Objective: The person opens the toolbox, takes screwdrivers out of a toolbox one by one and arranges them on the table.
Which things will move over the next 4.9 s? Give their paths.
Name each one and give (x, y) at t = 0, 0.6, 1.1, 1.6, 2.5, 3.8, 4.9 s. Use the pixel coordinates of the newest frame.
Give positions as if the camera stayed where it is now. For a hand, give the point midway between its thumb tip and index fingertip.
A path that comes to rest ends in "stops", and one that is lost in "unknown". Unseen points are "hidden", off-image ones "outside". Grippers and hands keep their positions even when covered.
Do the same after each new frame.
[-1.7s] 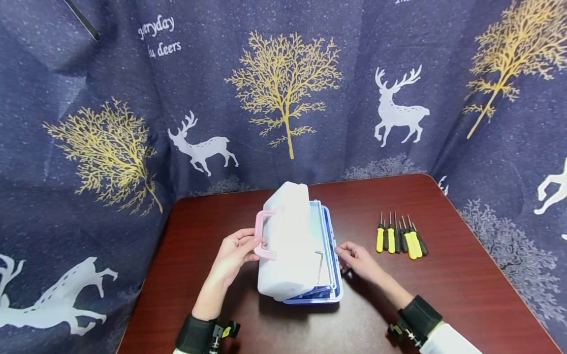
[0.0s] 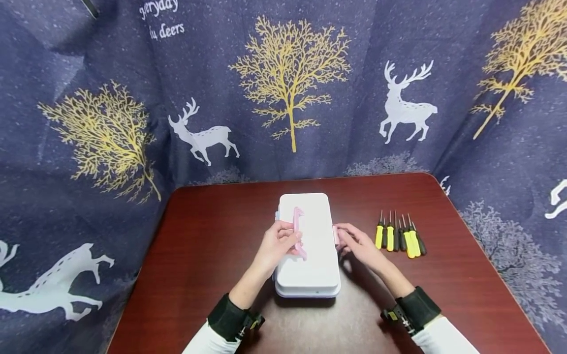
white and blue toolbox with pink handle: (307, 246) (308, 246) (308, 246) (308, 246) (307, 246) (300, 228) hidden
left hand: (298, 233) (299, 233) (308, 235) (322, 252) (280, 259) (255, 227) unknown
right hand: (336, 232) (335, 240) (333, 240) (334, 241) (326, 200) (339, 204) unknown

